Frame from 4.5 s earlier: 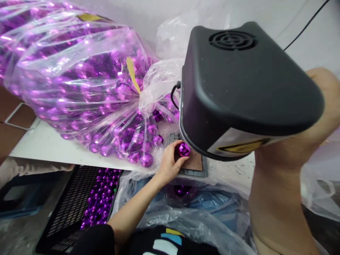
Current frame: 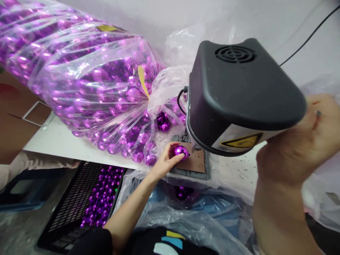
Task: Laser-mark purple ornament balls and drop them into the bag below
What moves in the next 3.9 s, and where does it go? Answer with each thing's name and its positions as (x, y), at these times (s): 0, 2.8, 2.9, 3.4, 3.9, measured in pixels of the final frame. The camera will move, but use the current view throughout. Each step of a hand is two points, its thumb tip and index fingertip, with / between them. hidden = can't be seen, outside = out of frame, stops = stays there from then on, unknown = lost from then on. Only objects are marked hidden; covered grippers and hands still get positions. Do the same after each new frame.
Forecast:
purple faceted ornament ball: (181, 153) (194, 170) (193, 177) hidden hidden
purple faceted ornament ball: (164, 125) (164, 125) (165, 125) (176, 141) (184, 152)
machine lever with red handle: (316, 115) hidden hidden (314, 110) (305, 97)
left hand: (183, 154)/(181, 144) (188, 160)/(186, 143) (172, 137)/(177, 131) (178, 143)/(177, 130) (189, 156)/(185, 145)
right hand: (311, 102)/(268, 112) (295, 113)/(274, 116) (300, 115)/(276, 118) (296, 96)/(271, 109) (283, 88)/(266, 102)

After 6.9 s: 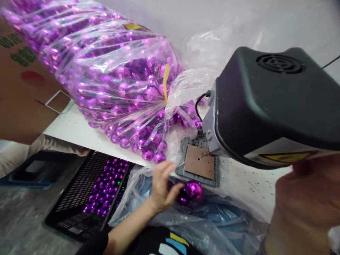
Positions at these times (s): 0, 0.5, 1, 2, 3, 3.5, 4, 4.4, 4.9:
purple faceted ornament ball: (193, 191) (186, 199) hidden hidden hidden hidden hidden hidden hidden
purple faceted ornament ball: hidden hidden hidden (174, 129) (179, 129) (195, 155) (202, 156) (199, 154) (197, 153)
left hand: (178, 183)/(171, 164) (161, 152)/(157, 144) (175, 159)/(177, 149) (170, 155)/(175, 146) (178, 135)/(179, 123) (200, 157)/(197, 149) (206, 160)/(202, 151) (204, 157)/(201, 148) (202, 156)/(199, 150)

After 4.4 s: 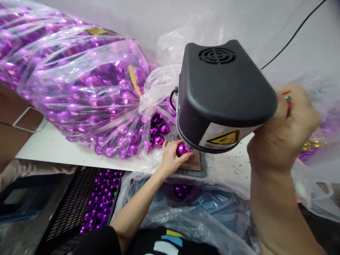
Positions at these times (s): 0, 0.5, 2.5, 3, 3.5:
purple faceted ornament ball: (183, 149) (180, 150) (187, 152) (186, 153) (171, 191)
machine lever with red handle: (286, 100) (282, 100) (243, 176) (264, 167) (277, 151)
left hand: (189, 152)/(185, 144) (186, 151)/(184, 146) (194, 158)/(189, 146) (191, 159)/(189, 148) (162, 145)/(165, 136)
right hand: (277, 90)/(252, 105) (273, 86)/(253, 103) (224, 165)/(225, 161) (234, 156)/(233, 149) (245, 139)/(241, 139)

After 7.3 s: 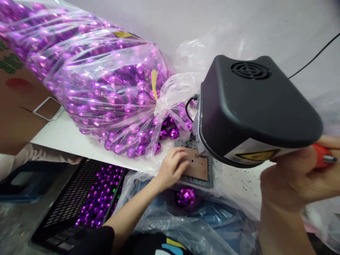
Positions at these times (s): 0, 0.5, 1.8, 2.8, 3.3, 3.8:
purple faceted ornament ball: (174, 133) (174, 139) (186, 155) (196, 159) stops
machine lever with red handle: (319, 156) (322, 152) (316, 119) hidden hidden (267, 194)
left hand: (186, 162)/(188, 153) (176, 141)/(174, 132) (188, 156)/(185, 147) (202, 165)/(200, 157) stops
right hand: (306, 146)/(282, 136) (306, 140)/(284, 135) (291, 103)/(283, 113) unknown

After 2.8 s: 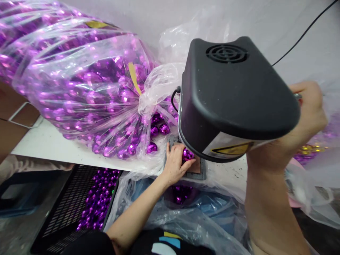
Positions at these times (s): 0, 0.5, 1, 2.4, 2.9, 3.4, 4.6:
purple faceted ornament ball: (188, 154) (188, 155) (187, 155) (176, 196) hidden hidden hidden
purple faceted ornament ball: (165, 129) (165, 129) (165, 129) (161, 129) (166, 147) (176, 152) (187, 155)
machine lever with red handle: hidden hidden (251, 183) hidden (305, 116) (296, 97) hidden
left hand: (193, 159)/(192, 151) (194, 160)/(193, 149) (195, 160)/(191, 150) (168, 135)/(172, 130) (163, 144)/(168, 138) (180, 155)/(177, 144) (191, 162)/(190, 148)

